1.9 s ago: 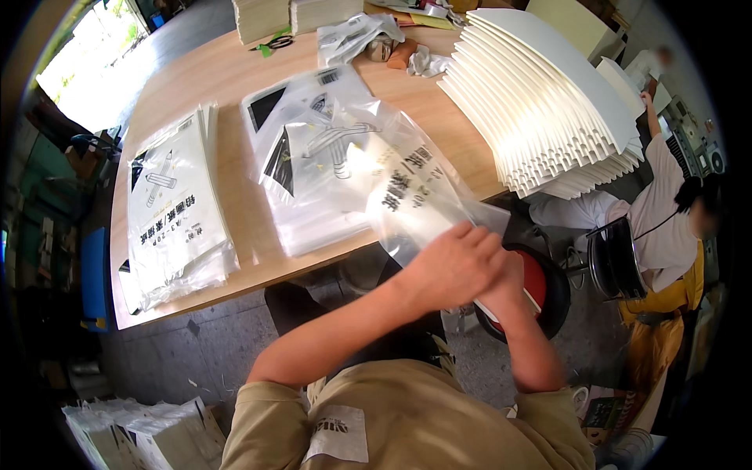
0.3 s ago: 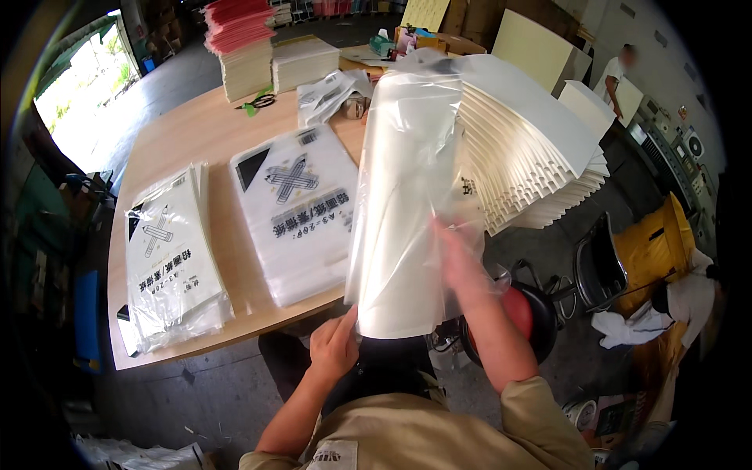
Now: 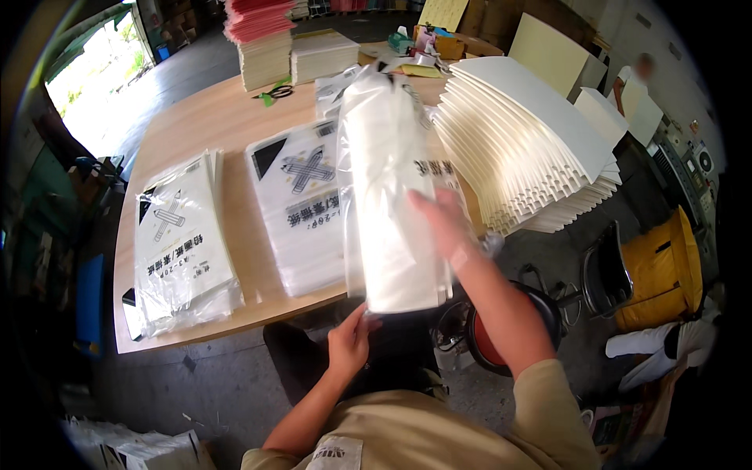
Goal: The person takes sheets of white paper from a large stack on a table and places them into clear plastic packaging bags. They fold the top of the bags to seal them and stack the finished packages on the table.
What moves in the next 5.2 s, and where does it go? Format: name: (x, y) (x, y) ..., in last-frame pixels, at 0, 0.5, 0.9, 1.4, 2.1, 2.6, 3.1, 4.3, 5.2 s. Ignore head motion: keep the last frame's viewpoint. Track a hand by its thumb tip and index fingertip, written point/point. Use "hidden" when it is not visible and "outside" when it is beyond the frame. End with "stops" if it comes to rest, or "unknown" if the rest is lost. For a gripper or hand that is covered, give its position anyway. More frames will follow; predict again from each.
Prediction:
clear printed plastic bag: (394, 194) (323, 217) (325, 225) (335, 234) (330, 235) (335, 233) (326, 233) (322, 254) (229, 221)
bundle of white paper sheets: (394, 200) (329, 222) (332, 230) (340, 239) (333, 240) (336, 238) (327, 238) (320, 248) (227, 218)
left hand: (365, 319)/(368, 305) (362, 298)/(372, 295) (341, 328)/(327, 302) (339, 313)/(342, 304) (304, 322)/(302, 308) (293, 328)/(302, 325) (297, 345)/(306, 345) (308, 341)/(304, 328) (211, 303)/(196, 288)
right hand: (411, 193)/(409, 194) (349, 201)/(368, 182) (359, 249)/(360, 214) (411, 293)/(401, 297) (419, 278)/(415, 282) (419, 276)/(416, 286) (412, 288)/(409, 295) (417, 286)/(416, 299) (324, 241)/(321, 246)

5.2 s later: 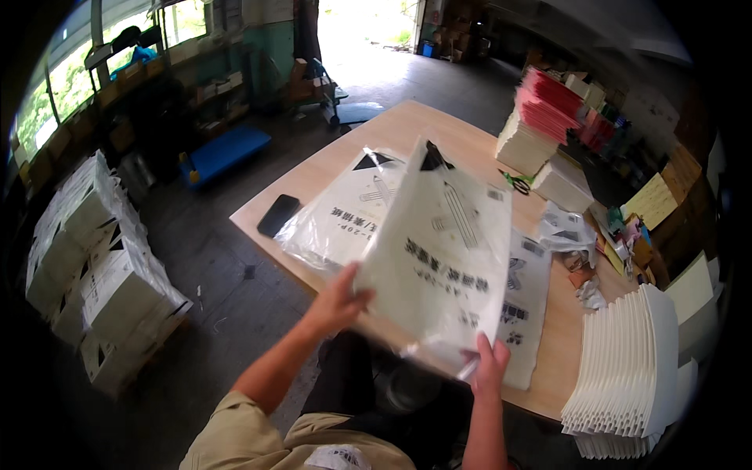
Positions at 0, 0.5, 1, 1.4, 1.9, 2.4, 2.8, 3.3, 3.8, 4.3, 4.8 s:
clear printed plastic bag: (443, 256) (366, 229) (365, 219) (366, 213) (377, 213) (423, 227) stops
bundle of white paper sheets: (443, 253) (368, 225) (368, 214) (371, 207) (381, 208) (427, 224) stops
left hand: (374, 292)/(373, 270) (319, 248)/(303, 226) (330, 228)/(311, 208) (323, 209)/(313, 208) (371, 218)/(361, 201) (367, 220)/(363, 206) (369, 219)/(366, 207) (369, 220)/(365, 207) (364, 220)/(360, 206) stops
right hand: (483, 335)/(475, 334) (410, 288)/(421, 293) (391, 283)/(407, 283) (376, 290)/(402, 281) (391, 312)/(406, 303) (465, 441)/(478, 426) (508, 455)/(512, 453) (515, 372)/(526, 365) (528, 375)/(543, 371) (555, 354)/(561, 348) (561, 343)/(573, 315)

